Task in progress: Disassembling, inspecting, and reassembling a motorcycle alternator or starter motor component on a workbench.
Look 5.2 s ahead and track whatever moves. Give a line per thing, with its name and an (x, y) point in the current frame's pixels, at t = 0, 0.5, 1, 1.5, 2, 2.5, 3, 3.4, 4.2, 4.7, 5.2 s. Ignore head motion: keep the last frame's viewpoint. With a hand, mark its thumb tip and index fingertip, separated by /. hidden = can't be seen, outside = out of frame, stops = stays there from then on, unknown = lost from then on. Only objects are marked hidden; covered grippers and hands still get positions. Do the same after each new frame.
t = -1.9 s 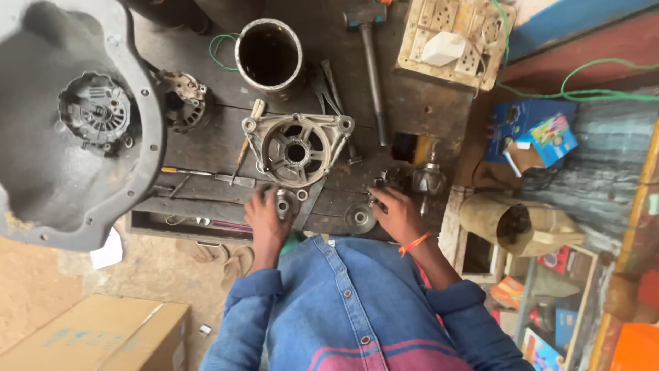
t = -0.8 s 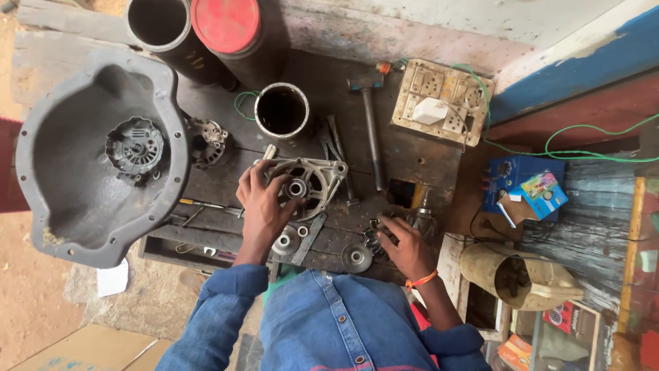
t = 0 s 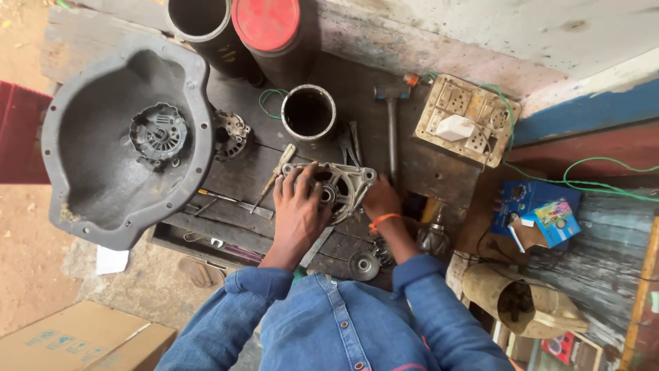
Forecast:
cast metal alternator end housing: (333, 191) (333, 191) (333, 191) (333, 191) (333, 191) (333, 191) (333, 191) (333, 191) (328, 188) (314, 233) (310, 275)
long steel chisel: (356, 147) (364, 155) (421, 193) (287, 198) (287, 186) (278, 188) (301, 190) (359, 193) (361, 158) stops
left hand: (327, 205)/(319, 184) (329, 206)/(320, 178) (328, 207)/(318, 180) (329, 217)/(298, 176) (331, 227)/(292, 173) (324, 226)/(286, 172) (324, 226)/(288, 173) (297, 206)/(287, 183) (341, 242)/(323, 205) (322, 270)/(313, 211) (250, 294)/(300, 226)
right hand: (364, 186)/(368, 181) (364, 191)/(364, 181) (423, 216)/(428, 201) (315, 191)/(320, 188) (311, 185)/(308, 183) (303, 184)/(302, 182) (310, 189)/(311, 184) (349, 191)/(347, 187) (357, 209)/(374, 156) (305, 295)/(334, 183) (312, 328)/(319, 233)

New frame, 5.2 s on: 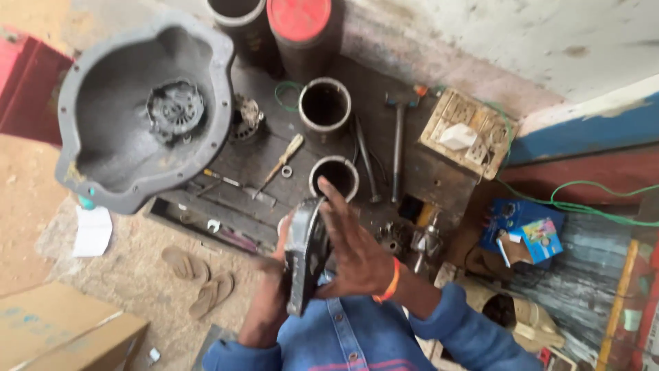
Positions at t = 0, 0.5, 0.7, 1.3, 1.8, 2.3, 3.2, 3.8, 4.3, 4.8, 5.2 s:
cast metal alternator end housing: (307, 250) (312, 246) (316, 241) (324, 247) (323, 248) (323, 262) (320, 263) (333, 273) (331, 279) (328, 159) (331, 172)
small steel ball bearing: hidden hidden hidden hidden hidden hidden hidden hidden (334, 296) (334, 170) (332, 180)
long steel chisel: (366, 158) (366, 158) (366, 158) (366, 158) (366, 158) (366, 158) (366, 158) (366, 158) (366, 158) (359, 138) (450, 165)
left hand: (250, 258)/(299, 207) (292, 244)/(307, 208) (306, 254)/(293, 213) (321, 263)/(295, 223) (320, 261)/(296, 231) (321, 272)/(296, 246) (318, 274)/(296, 249) (325, 301)/(328, 276) (319, 310)/(327, 279) (324, 198)/(333, 180) (338, 212)/(343, 196)
right hand: (303, 301)/(324, 203) (310, 294)/(336, 191) (309, 284)/(329, 198) (331, 257)/(329, 210) (327, 253)/(328, 214) (329, 267)/(328, 232) (328, 271)/(325, 235) (346, 294)/(341, 262) (349, 301)/(343, 281) (370, 162)/(370, 159) (417, 156)/(422, 150)

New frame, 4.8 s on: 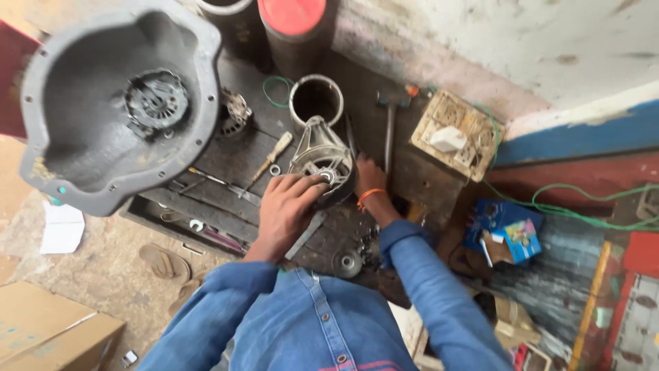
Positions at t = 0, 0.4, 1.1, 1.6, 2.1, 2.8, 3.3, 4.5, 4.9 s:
cast metal alternator end housing: (322, 167) (323, 176) (313, 177) (309, 179) (316, 184) (320, 190) (312, 233) (327, 288) (326, 298)
small steel ball bearing: (326, 176) (323, 183) (317, 183) (311, 183) (317, 193) hidden hidden (332, 305) (330, 312)
long steel chisel: (351, 141) (443, 179) (321, 175) (296, 155) (369, 160) (365, 153) stops
left hand: (316, 207)/(327, 189) (329, 219)/(335, 203) (302, 183)/(296, 165) (299, 181)/(295, 165) (336, 214)/(326, 188) (329, 213)/(315, 180) (313, 250)/(291, 208) (319, 305)/(315, 277) (318, 312)/(317, 285)
right hand: (361, 166)/(362, 163) (412, 169)/(417, 163) (316, 165)/(325, 185) (332, 137)/(337, 156) (389, 141)/(391, 151) (374, 171)/(381, 146) (319, 243)/(327, 199) (349, 302)/(334, 269) (353, 311)/(333, 285)

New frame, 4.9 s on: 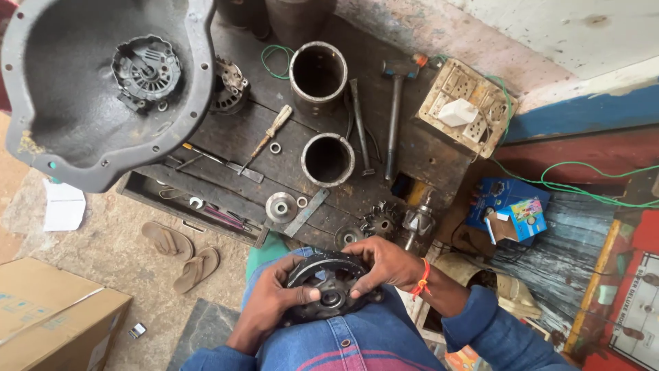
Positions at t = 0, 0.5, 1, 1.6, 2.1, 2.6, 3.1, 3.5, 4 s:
cast metal alternator end housing: (326, 284) (336, 287) (336, 170) (337, 152) (335, 147) (354, 154) (354, 154) (354, 154) (317, 178)
small steel ball bearing: (331, 298) (339, 308) (335, 173) (333, 158) (330, 153) (352, 158) (352, 158) (352, 158) hidden
alternator rotor with shaft: (418, 221) (418, 221) (418, 221) (418, 221) (418, 221) (422, 220) (426, 219) (443, 231) (340, 178)
left hand: (319, 296)/(318, 268) (325, 318)/(328, 286) (312, 186)/(319, 179) (325, 161)/(304, 139) (323, 159)/(305, 140) (285, 170)/(278, 161) (270, 225)/(269, 220) (278, 222)/(282, 218) (301, 171)/(291, 147)
right hand: (355, 295)/(335, 268) (362, 307)/(344, 282) (353, 182)/(349, 180) (344, 188)/(335, 167) (340, 190)/(334, 165) (418, 194)/(425, 174) (418, 220)/(449, 214) (431, 233)/(445, 223) (327, 205)/(348, 152)

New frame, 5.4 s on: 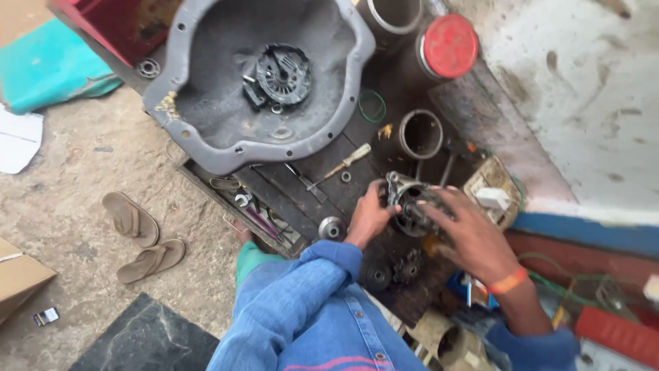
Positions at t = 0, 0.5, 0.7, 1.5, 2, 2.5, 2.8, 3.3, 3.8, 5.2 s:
round red lid: (449, 46) (449, 46) (449, 46) (449, 46) (441, 68) (444, 46) (488, 75) outside (301, 75) (302, 65)
tub of red grease: (430, 60) (430, 60) (430, 60) (430, 60) (421, 91) (425, 76) (474, 103) (456, 95) (461, 63) (455, 51)
left hand: (398, 206)/(381, 179) (399, 203)/(383, 177) (401, 201)/(386, 175) (395, 190)/(376, 159) (465, 104)/(461, 28) (470, 71)/outside (505, 102)/(514, 25) outside (284, 66)/(287, 67) (286, 74)/(259, 65)
right hand: (432, 237)/(429, 195) (419, 222)/(430, 188) (449, 186)/(477, 190) (475, 197)/(486, 196) (442, 219)/(449, 215) (465, 203)/(470, 196) (498, 121)/(573, 56) (471, 112)/(524, 72) (452, 83)/(503, 63) (466, 60)/(462, 46)

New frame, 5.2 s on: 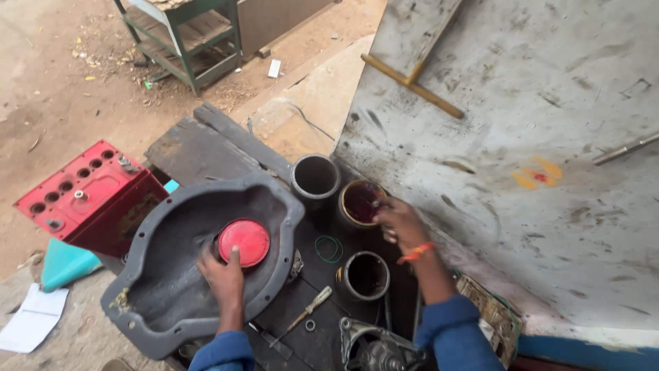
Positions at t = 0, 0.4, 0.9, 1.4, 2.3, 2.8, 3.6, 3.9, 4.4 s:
alternator rotor with shaft: (382, 358) (382, 358) outside (357, 367) outside outside outside outside outside
round red lid: (244, 243) (257, 282) stops
left hand: (235, 249)/(213, 245) outside/(388, 335) outside/(411, 359) outside/(369, 353) outside/(339, 356) outside/(346, 361) outside/(351, 360) outside/(346, 359) outside/(353, 360)
right hand: (377, 218)/(374, 205) (423, 318)/(438, 284) (427, 347)/(481, 339) (411, 357)/(448, 346) outside outside outside outside outside

